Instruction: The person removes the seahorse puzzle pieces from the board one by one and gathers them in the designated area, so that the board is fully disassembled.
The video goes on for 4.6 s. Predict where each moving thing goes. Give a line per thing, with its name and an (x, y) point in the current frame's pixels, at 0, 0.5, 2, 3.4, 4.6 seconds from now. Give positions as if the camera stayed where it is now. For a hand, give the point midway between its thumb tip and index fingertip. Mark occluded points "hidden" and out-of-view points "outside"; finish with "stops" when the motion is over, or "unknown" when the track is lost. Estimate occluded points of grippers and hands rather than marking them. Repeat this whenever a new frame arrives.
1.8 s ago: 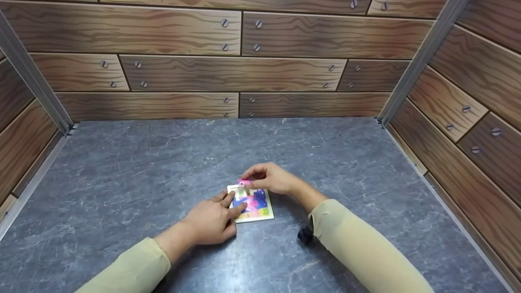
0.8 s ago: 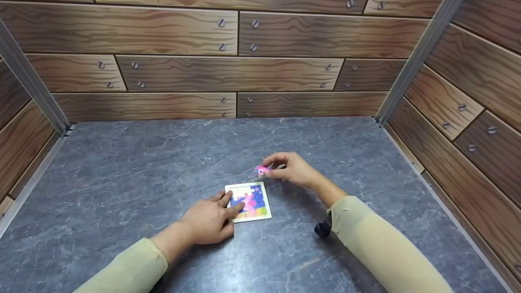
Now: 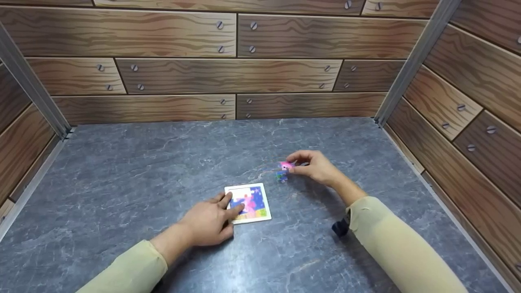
pink puzzle piece with an eye: (287, 167) (292, 169) (300, 173) (301, 174) hidden
right hand: (295, 169) (300, 171) (308, 176) (309, 177) (293, 173)

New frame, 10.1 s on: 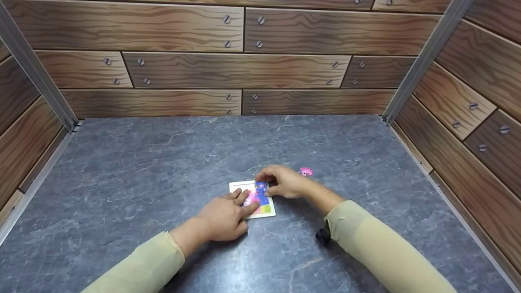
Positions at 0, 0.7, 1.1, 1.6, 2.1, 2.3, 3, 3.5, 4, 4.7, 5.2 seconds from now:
dark blue corner puzzle piece: (261, 187) (261, 187) (261, 187) (261, 187) (263, 185) (265, 183) (282, 174) (295, 169) (309, 165) (320, 168) (321, 171)
right hand: (268, 190) (268, 191) (267, 190) (267, 190) (271, 187) (273, 184) (289, 177) (304, 171) (318, 168) (328, 171) (329, 173)

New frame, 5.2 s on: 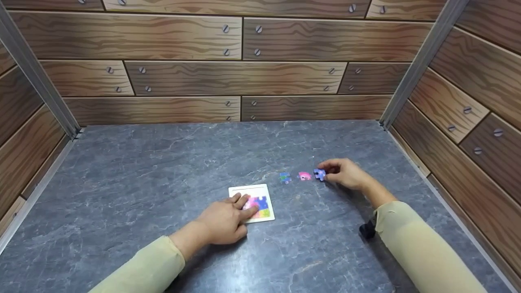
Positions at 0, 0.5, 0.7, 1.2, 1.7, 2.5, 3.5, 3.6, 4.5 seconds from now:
right hand: (327, 177) (327, 178) (327, 178) (327, 177) (327, 177) (328, 173) (303, 170) (296, 173) (253, 197)

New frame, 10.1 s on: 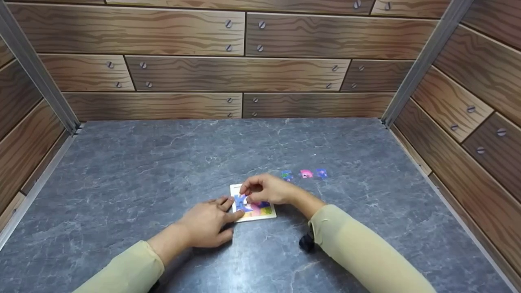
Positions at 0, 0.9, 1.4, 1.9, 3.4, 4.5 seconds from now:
blue edge puzzle piece with a pale tab: (240, 200) (241, 200) (240, 198) (241, 195) (256, 178) (286, 186)
right hand: (253, 200) (251, 203) (251, 200) (251, 197) (266, 182) (295, 190)

